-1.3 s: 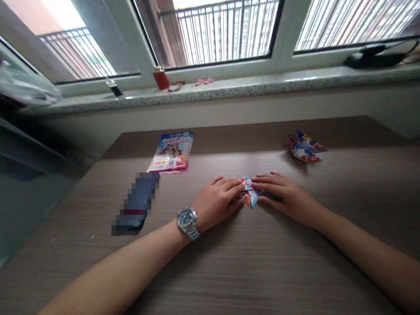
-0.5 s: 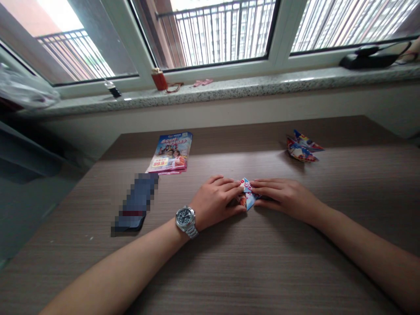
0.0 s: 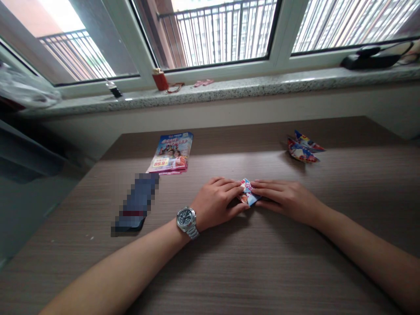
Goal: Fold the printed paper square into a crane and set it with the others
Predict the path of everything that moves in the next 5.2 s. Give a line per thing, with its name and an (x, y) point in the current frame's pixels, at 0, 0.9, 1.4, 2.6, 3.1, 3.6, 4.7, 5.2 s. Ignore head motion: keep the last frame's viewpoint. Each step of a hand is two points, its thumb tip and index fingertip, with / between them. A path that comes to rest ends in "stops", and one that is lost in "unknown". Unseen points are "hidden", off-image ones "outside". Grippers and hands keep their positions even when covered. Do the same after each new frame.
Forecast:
folded printed paper: (248, 193) (251, 188) (252, 186) (244, 184) (242, 183) (244, 188) (246, 195) (246, 191)
left hand: (249, 207)/(247, 190) (241, 193)/(241, 188) (248, 207)/(254, 194) (248, 208)/(248, 189) (246, 208)/(247, 189) (243, 201)/(244, 192) (246, 209)/(244, 197) (243, 201)/(242, 198)
right hand: (261, 202)/(251, 193) (264, 195)/(258, 193) (262, 188)/(257, 185) (256, 195)/(246, 183) (257, 197)/(247, 183) (258, 198)/(249, 189) (261, 203)/(250, 197) (261, 206)/(248, 198)

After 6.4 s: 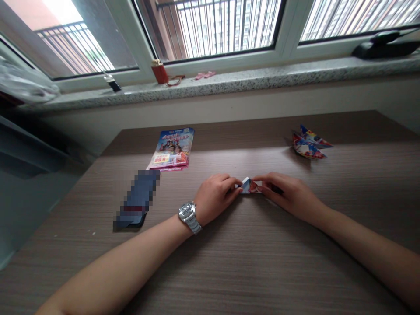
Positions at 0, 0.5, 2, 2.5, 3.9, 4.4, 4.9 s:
left hand: (241, 190)/(242, 187) (241, 190)/(243, 187) (247, 194)/(250, 185) (249, 194)/(251, 185) (246, 189)/(244, 188) (245, 188)/(246, 186) (245, 188)/(243, 189)
right hand: (262, 189)/(253, 183) (258, 191)/(251, 188) (257, 196)/(254, 181) (260, 189)/(256, 181) (262, 186)/(263, 187) stops

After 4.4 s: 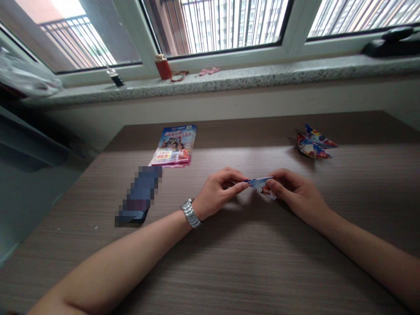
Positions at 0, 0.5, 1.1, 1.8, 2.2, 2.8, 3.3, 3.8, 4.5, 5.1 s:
folded printed paper: (259, 186) (259, 186) (258, 189) (256, 191) (256, 188) (256, 189) (256, 190) (252, 182) (248, 186) (246, 188)
left hand: (248, 186)/(249, 184) (249, 186)/(246, 187) (250, 188)/(245, 191) (253, 194)/(247, 198) (253, 193)/(247, 196) (252, 192)/(245, 196) (253, 197)/(252, 195) (249, 185)/(246, 183) (245, 184)/(248, 179) (245, 183)/(246, 179)
right hand: (266, 182)/(267, 185) (266, 185)/(265, 187) (265, 186)/(264, 190) (261, 190)/(260, 194) (256, 196)/(261, 199) (257, 198)/(257, 200) (257, 198)/(259, 202) (261, 190)/(261, 186) (261, 190)/(259, 189) (265, 186)/(262, 189)

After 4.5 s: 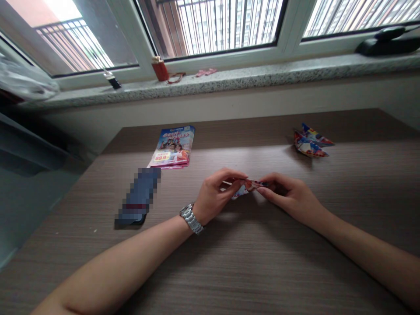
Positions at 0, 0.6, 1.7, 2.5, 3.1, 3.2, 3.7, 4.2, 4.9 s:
folded printed paper: (246, 186) (245, 188) (244, 192) (249, 192) (250, 192) (250, 192) (252, 193) (255, 191) (254, 187)
right hand: (259, 190)/(257, 189) (263, 185)/(260, 189) (260, 188)/(262, 192) (257, 191)/(256, 185) (258, 188)/(255, 187) (259, 187)/(255, 189) (261, 185)/(255, 190) (257, 193)/(253, 198) (255, 198)/(248, 200)

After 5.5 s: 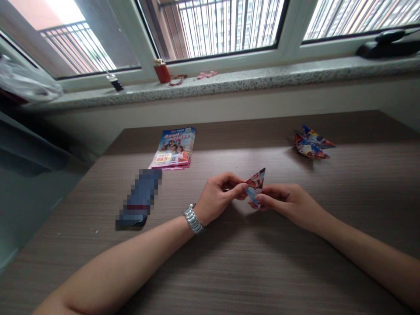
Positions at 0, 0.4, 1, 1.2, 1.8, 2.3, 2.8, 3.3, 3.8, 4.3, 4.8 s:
folded printed paper: (255, 187) (255, 186) (254, 184) (254, 195) (255, 197) (253, 197) (256, 191) (254, 192) (256, 187) (252, 182) (253, 184)
left hand: (251, 188)/(246, 188) (251, 187)/(246, 187) (254, 195)/(250, 185) (255, 196)/(254, 192) (253, 197)/(252, 197) (251, 194)/(247, 196) (252, 196)/(253, 193) (250, 195)/(249, 194) (246, 189)/(247, 189) (240, 180)/(241, 181) (242, 183)/(241, 184)
right hand: (256, 199)/(252, 203) (259, 199)/(252, 203) (260, 194)/(260, 203) (258, 199)/(257, 205) (260, 199)/(257, 203) (261, 200)/(253, 197) (265, 194)/(256, 192) (265, 195)/(256, 192) (268, 187)/(261, 182) (269, 185)/(259, 182) (267, 184)/(261, 174)

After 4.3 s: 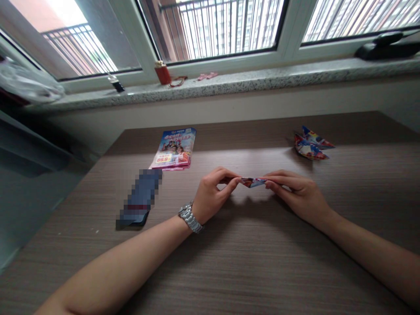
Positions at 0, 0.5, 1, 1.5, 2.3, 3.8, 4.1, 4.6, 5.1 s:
folded printed paper: (252, 182) (253, 185) (253, 186) (253, 186) (256, 190) stops
left hand: (240, 181)/(241, 181) (242, 183)/(241, 185) (244, 186)/(246, 184) (246, 190)/(250, 182) (251, 201)/(254, 182) (250, 201)/(251, 186) (251, 204)/(254, 187) (253, 210)/(254, 191) (251, 208)/(249, 194)
right hand: (268, 185)/(259, 183) (267, 184)/(261, 175) (266, 187)/(263, 183) (265, 187)/(262, 188) (262, 200)/(257, 186) (261, 202)/(256, 191) (261, 204)/(255, 190) (261, 210)/(258, 193) (260, 206)/(260, 194)

